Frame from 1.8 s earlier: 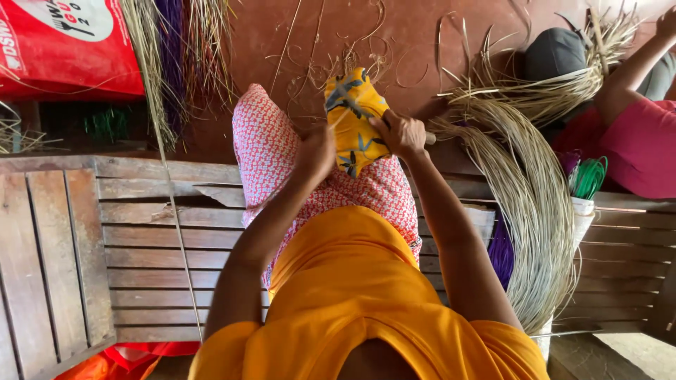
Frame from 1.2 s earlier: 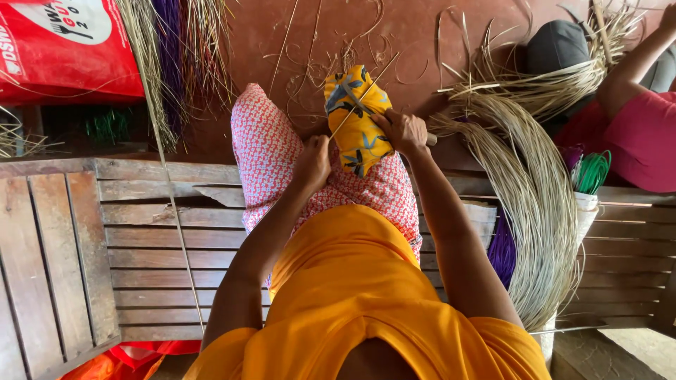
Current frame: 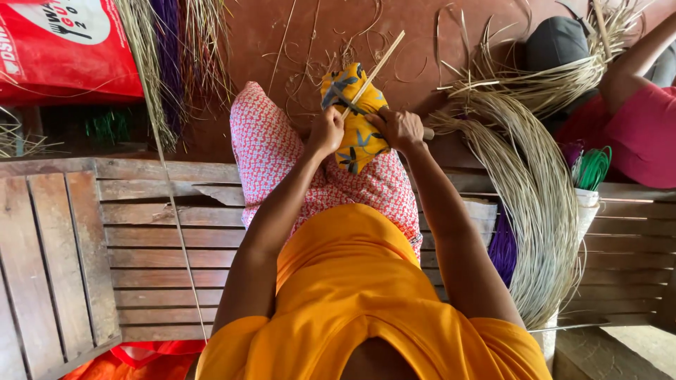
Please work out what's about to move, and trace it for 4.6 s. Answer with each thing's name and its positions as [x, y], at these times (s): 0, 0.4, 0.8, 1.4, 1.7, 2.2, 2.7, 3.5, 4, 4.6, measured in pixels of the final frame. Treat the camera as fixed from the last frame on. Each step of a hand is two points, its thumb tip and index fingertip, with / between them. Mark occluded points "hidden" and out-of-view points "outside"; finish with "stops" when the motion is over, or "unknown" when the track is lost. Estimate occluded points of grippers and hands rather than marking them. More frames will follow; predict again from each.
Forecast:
knife with wooden handle: [375, 117] [378, 116] [378, 113] [378, 90] [392, 82] [430, 69] [376, 118] [376, 118] [377, 115] hidden
thin bamboo strip: [357, 96] [338, 129] [297, 183] [196, 142] [331, 127] [355, 103] [376, 83] [342, 122] [312, 157] [254, 177]
left hand: [340, 118]/[340, 120] [323, 150]/[323, 151] [283, 203]/[283, 202] [231, 128]/[237, 125] [328, 154]/[327, 163] [311, 153]/[318, 152] [346, 114]/[350, 113] [310, 159]/[316, 157] [275, 201]/[281, 196] [211, 224]/[215, 232]
right hand: [368, 114]/[383, 121] [370, 112]/[385, 121] [372, 109]/[385, 119] [354, 94]/[355, 106] [365, 81]/[367, 85] [418, 50]/[409, 72] [367, 115]/[386, 123] [366, 115]/[384, 125] [367, 112]/[386, 123] [381, 102]/[392, 119]

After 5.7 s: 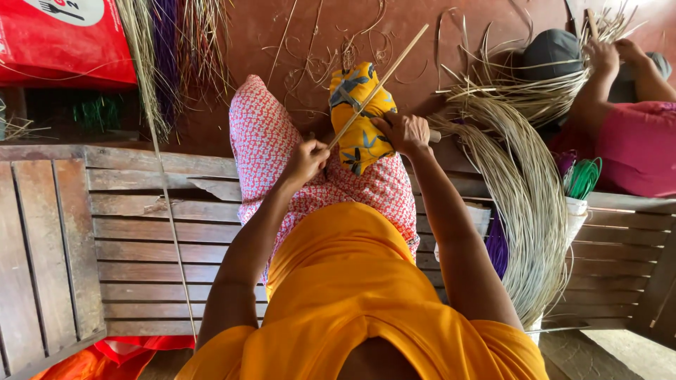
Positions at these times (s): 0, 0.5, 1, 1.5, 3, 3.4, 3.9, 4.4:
thin bamboo strip: [354, 117] [308, 169] [256, 152] [382, 81] [284, 186] [366, 92] [368, 97] [332, 144]
left hand: [329, 155]/[330, 153] [274, 208]/[280, 207] [216, 208]/[218, 205] [348, 123]/[349, 110] [227, 249]/[231, 247] [337, 136]/[336, 138] [344, 135]/[343, 135] [302, 188]/[303, 191]
right hand: [372, 119]/[390, 128] [378, 113]/[392, 124] [390, 101]/[393, 119] [369, 118]/[385, 125] [376, 110]/[389, 123] [377, 117]/[392, 123] [374, 114]/[389, 124] [374, 112]/[388, 122]

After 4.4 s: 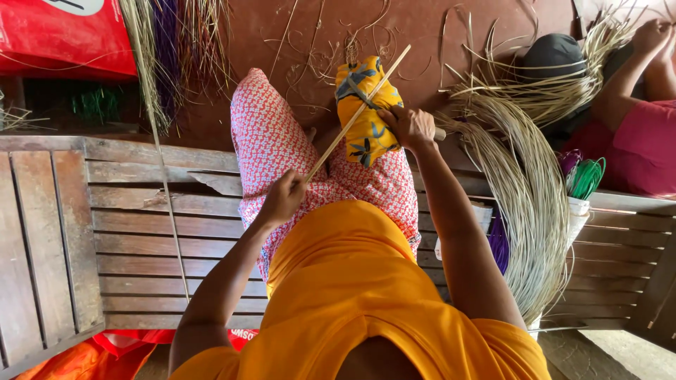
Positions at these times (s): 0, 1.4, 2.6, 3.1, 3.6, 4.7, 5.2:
knife with wooden handle: [386, 113] [426, 71] [379, 111] stops
thin bamboo strip: [336, 141] [312, 151] [294, 173] [298, 171] [303, 175] [292, 177] [294, 176]
left hand: [305, 185]/[306, 188] [256, 190]/[255, 201] [356, 99]/[354, 101] [356, 99]/[354, 102] [353, 108]/[351, 111] [352, 101]/[350, 103] [352, 103]/[349, 105]
right hand: [379, 109]/[393, 120] [400, 72]/[406, 79] [371, 105]/[384, 115] [373, 105]/[385, 114] [374, 107]/[389, 115] stops

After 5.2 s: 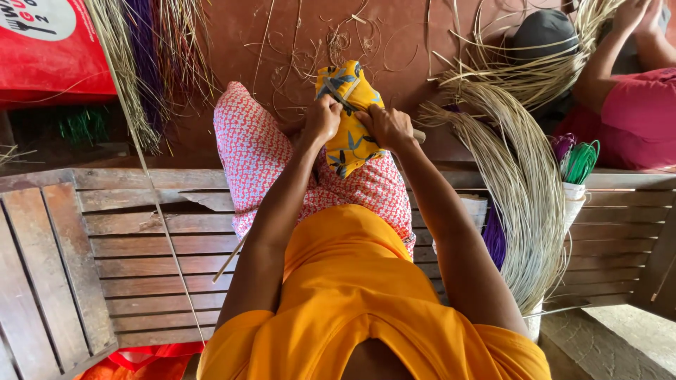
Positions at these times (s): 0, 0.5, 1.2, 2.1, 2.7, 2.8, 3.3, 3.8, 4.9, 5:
knife with wooden handle: [368, 117] [367, 116] [366, 112] [366, 115] [385, 91] [389, 85] [378, 87] [370, 104] [370, 110] [369, 111]
thin bamboo strip: [287, 184] [283, 194] [285, 179] [284, 181] [261, 199] [271, 192] [290, 174] [335, 96] [255, 207] [254, 204]
left hand: [339, 104]/[336, 106] [333, 119]/[331, 121] [338, 103]/[335, 104] [341, 102]/[340, 103] [308, 131]/[305, 130] [319, 129]/[318, 128] [333, 132]/[332, 135] [333, 97]/[330, 98] [306, 134]/[302, 139] [303, 131]/[301, 135]
right hand: [356, 112]/[372, 118] [358, 111]/[373, 117] [361, 109]/[373, 119] [357, 110]/[372, 116] [372, 90]/[376, 101] [356, 99]/[363, 90] [342, 105]/[352, 101] [363, 102]/[380, 109] [360, 103]/[373, 114] [359, 100]/[371, 113]

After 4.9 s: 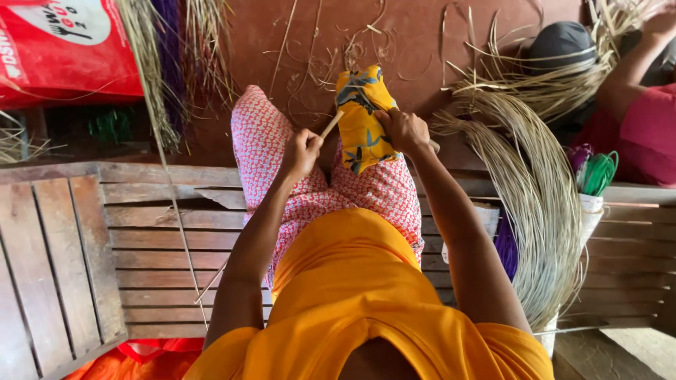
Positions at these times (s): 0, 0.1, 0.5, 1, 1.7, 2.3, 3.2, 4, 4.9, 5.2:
knife with wooden handle: [387, 117] [386, 118] [384, 93] [352, 115] hidden hidden hidden hidden hidden hidden
thin bamboo strip: [269, 208] [269, 205] [278, 195] [256, 187] [273, 190] [271, 184] [218, 175] [336, 101] [354, 129] [355, 122]
left hand: [322, 138]/[319, 144] [320, 135]/[318, 140] [339, 137]/[337, 137] [345, 134]/[339, 134] [331, 124]/[329, 127] [337, 130]/[337, 130] [332, 134]/[334, 134] [334, 109]/[337, 109] [351, 135]/[358, 133] [348, 132]/[354, 129]
right hand: [376, 109]/[389, 121] [376, 107]/[387, 121] [356, 119]/[360, 104] [348, 127]/[358, 120] [418, 216]/[430, 217] [425, 165]/[460, 155] [345, 129]/[351, 131] [344, 109]/[346, 103] [348, 147]/[349, 145] [407, 153]/[432, 136]

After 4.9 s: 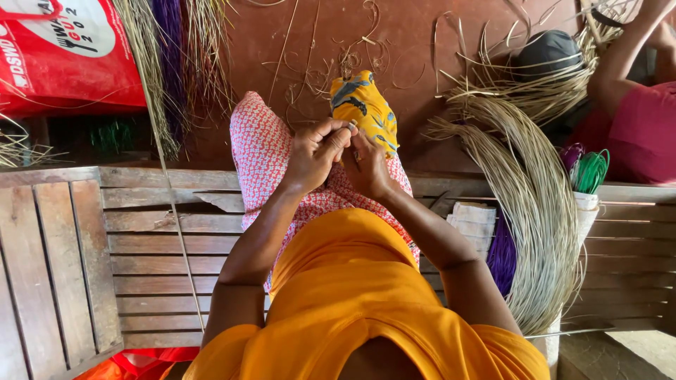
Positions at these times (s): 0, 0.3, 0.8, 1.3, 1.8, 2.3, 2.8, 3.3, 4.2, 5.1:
knife with wooden handle: hidden hidden hidden [399, 155] [394, 137] [365, 151] [372, 153] [370, 149] [384, 125] [411, 85]
thin bamboo strip: [349, 128] [349, 121] [349, 118] [300, 193] [288, 196] [292, 192] [293, 191] [294, 189] [277, 208] [299, 176]
left hand: [345, 133]/[352, 131] [343, 130]/[349, 128] [344, 128]/[349, 127] [359, 145]/[365, 144] [358, 143]/[362, 141] [360, 149]/[366, 151] [365, 149]/[370, 153] [365, 151]/[372, 157] [350, 135]/[338, 143] [346, 127]/[350, 125]
right hand: [343, 146]/[344, 144] [402, 154]/[426, 136] [422, 239]/[428, 236] [376, 160]/[381, 127] [371, 157]/[363, 132] [375, 158]/[373, 119] [380, 153]/[371, 117] [380, 157]/[376, 121] [372, 121]/[392, 126] [382, 82]/[388, 86]

